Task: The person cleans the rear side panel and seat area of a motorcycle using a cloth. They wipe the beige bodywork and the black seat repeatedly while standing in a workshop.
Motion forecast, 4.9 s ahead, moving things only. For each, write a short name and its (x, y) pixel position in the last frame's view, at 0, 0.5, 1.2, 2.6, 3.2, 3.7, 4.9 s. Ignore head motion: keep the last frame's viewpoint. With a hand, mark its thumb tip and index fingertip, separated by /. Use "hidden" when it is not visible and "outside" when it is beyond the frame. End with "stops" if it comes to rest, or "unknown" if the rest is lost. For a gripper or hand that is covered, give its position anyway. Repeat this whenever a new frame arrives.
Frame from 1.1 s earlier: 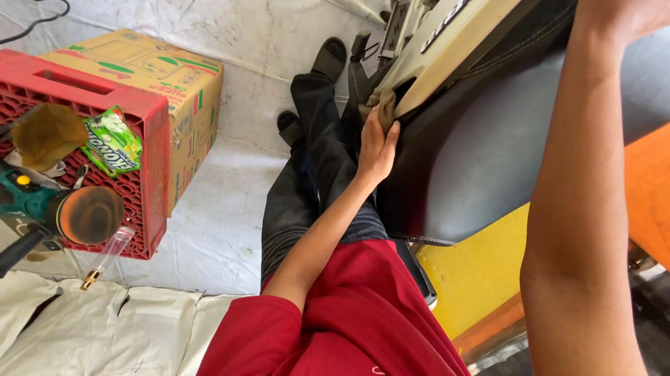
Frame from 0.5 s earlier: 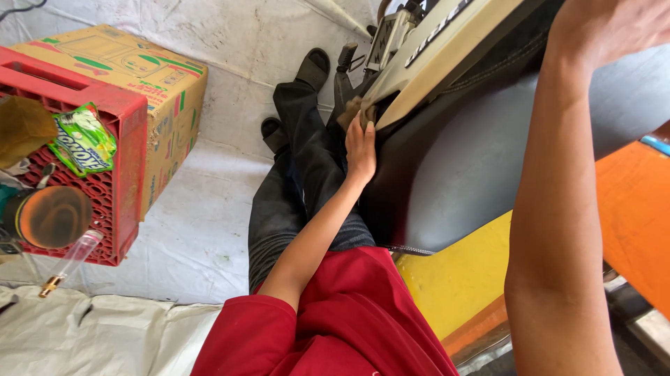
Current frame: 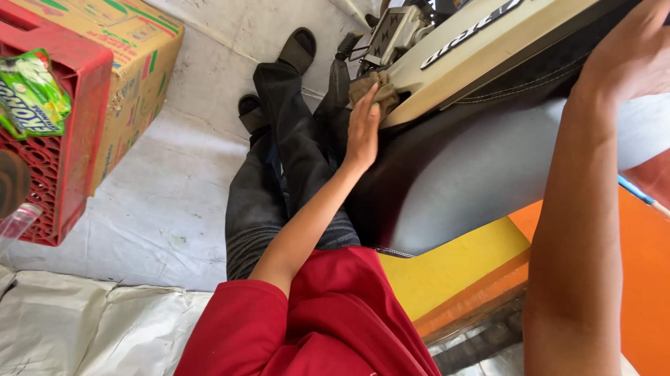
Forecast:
brown cleaning cloth: (373, 92) (385, 91) (393, 59) (443, 14) (489, 10) (398, 73) outside
left hand: (376, 109)/(375, 87) (399, 114)/(382, 82) (393, 88)/(376, 62) (418, 51)/(415, 31) (464, 34)/(465, 11) (398, 80)/(392, 67) (523, 29)/(527, 1)
right hand: outside/(639, 34) (653, 11)/(635, 18) outside (623, 33)/outside (612, 51)/outside (600, 58)/outside (586, 91)/(621, 85)

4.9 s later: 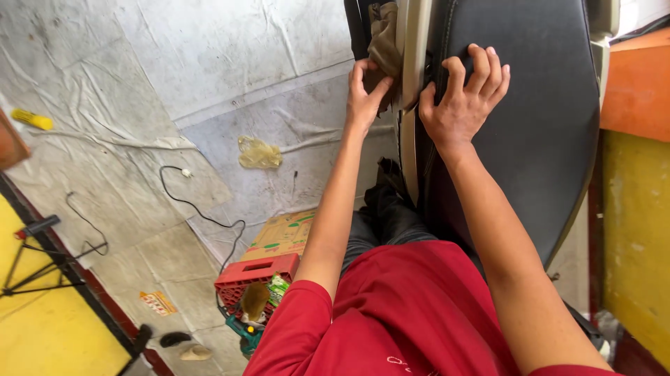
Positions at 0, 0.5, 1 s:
brown cleaning cloth: (383, 44) (380, 74) (387, 53)
right hand: (439, 88)/(449, 68) (446, 98)/(459, 78) (436, 103)/(448, 87)

